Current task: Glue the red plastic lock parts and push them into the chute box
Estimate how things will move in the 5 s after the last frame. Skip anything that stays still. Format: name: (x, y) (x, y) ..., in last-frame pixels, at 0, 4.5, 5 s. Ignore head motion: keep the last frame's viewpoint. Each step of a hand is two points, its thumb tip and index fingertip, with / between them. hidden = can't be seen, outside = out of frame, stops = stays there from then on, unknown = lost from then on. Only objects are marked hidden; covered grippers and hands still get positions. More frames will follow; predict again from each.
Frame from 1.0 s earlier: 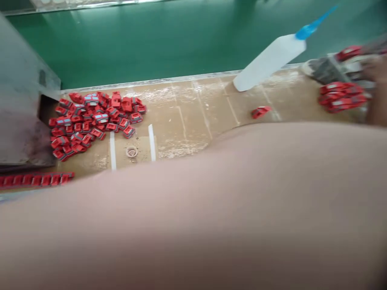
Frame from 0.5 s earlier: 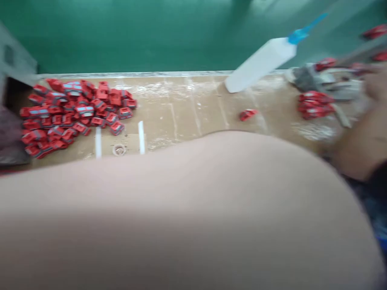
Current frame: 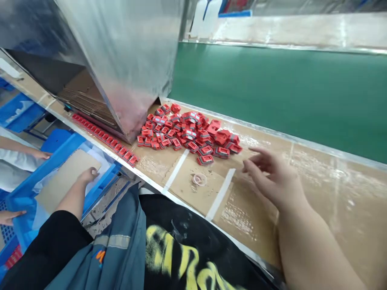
right hand: (247, 159)/(250, 145) (237, 161)/(228, 157) (231, 166)/(227, 161)

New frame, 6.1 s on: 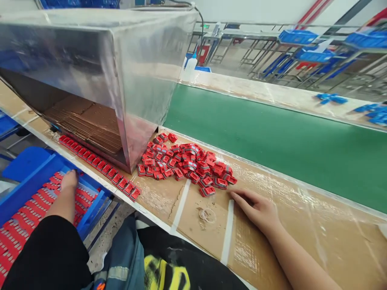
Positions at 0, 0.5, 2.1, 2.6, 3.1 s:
handful of small red parts: hidden hidden (74, 186) (75, 184) (57, 193)
left hand: (79, 172)/(76, 172) (151, 203)/(156, 198) (83, 183)/(74, 185) (79, 182)/(75, 185) (46, 184)/(51, 189)
right hand: (231, 194)/(227, 191) (239, 195)/(233, 200) unknown

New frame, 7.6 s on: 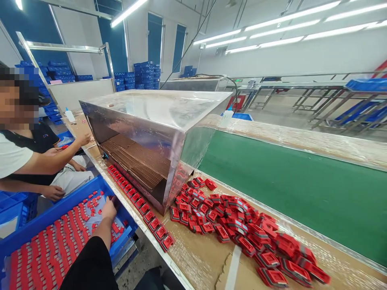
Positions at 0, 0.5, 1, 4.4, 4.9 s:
handful of small red parts: hidden hidden (182, 227) hidden outside

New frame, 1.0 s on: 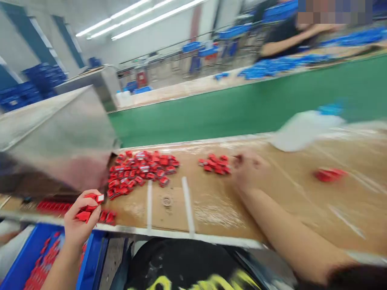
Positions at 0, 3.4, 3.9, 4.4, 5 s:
handful of small red parts: (88, 207) hidden (194, 160) (228, 158) hidden
pile of small red parts: (215, 164) hidden (220, 160) (227, 168) (223, 163)

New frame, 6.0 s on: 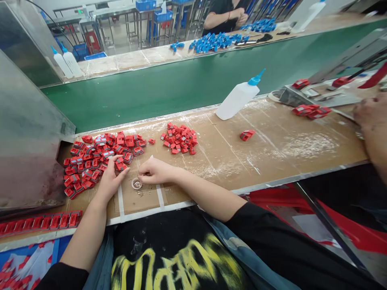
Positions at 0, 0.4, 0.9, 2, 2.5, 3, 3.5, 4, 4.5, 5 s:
red plastic lock housing: (120, 165) (126, 165) (126, 165) (123, 150) (132, 148) (138, 151) (131, 148) (138, 151) (222, 145) (236, 133)
thin glue applicator stick: (138, 180) (133, 160) (132, 161) hidden hidden hidden hidden hidden hidden (141, 174)
small red plastic insert: (152, 142) (152, 142) (152, 142) (149, 139) (145, 137) hidden hidden hidden hidden hidden
left hand: (129, 169)/(123, 157) (134, 171)/(128, 160) (134, 171)/(127, 160) (132, 152)/(125, 140) (139, 152)/(133, 139) (146, 160)/(141, 141) (140, 153)/(138, 146) (145, 154)/(143, 149) (130, 147)/(133, 133) (136, 156)/(129, 141)
right hand: (141, 178)/(151, 176) (137, 155)/(147, 163) (134, 158)/(145, 165) (152, 142)/(148, 141) (143, 140)/(141, 137) (138, 154)/(135, 148) (139, 162)/(130, 141) (138, 165)/(131, 147) (211, 144)/(216, 139) (141, 180)/(151, 178)

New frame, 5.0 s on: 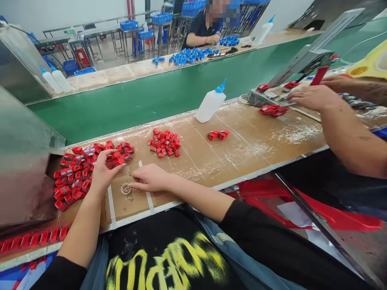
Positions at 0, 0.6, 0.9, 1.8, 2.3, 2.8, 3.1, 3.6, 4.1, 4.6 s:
red plastic lock housing: (118, 160) (117, 174) (118, 174) (116, 169) (114, 169) (115, 180) (115, 181) (121, 182) (121, 169) (142, 177)
thin glue applicator stick: (131, 181) (127, 177) (122, 169) (129, 177) hidden hidden hidden hidden hidden hidden
left hand: (124, 164)/(117, 151) (125, 176)/(122, 166) (125, 177)/(122, 166) (123, 173)/(118, 161) (122, 173)/(115, 160) (116, 187)/(126, 178) (118, 184)/(126, 179) (128, 186)/(131, 186) (130, 176)/(126, 162) (142, 177)/(141, 167)
right hand: (130, 187)/(140, 184) (128, 172)/(138, 176) (125, 165)/(133, 171) (127, 180)/(138, 183) (153, 151)/(155, 148) (127, 172)/(115, 177) (126, 183)/(109, 176) (126, 182)/(116, 180) (121, 185)/(111, 158) (144, 183)/(136, 169)

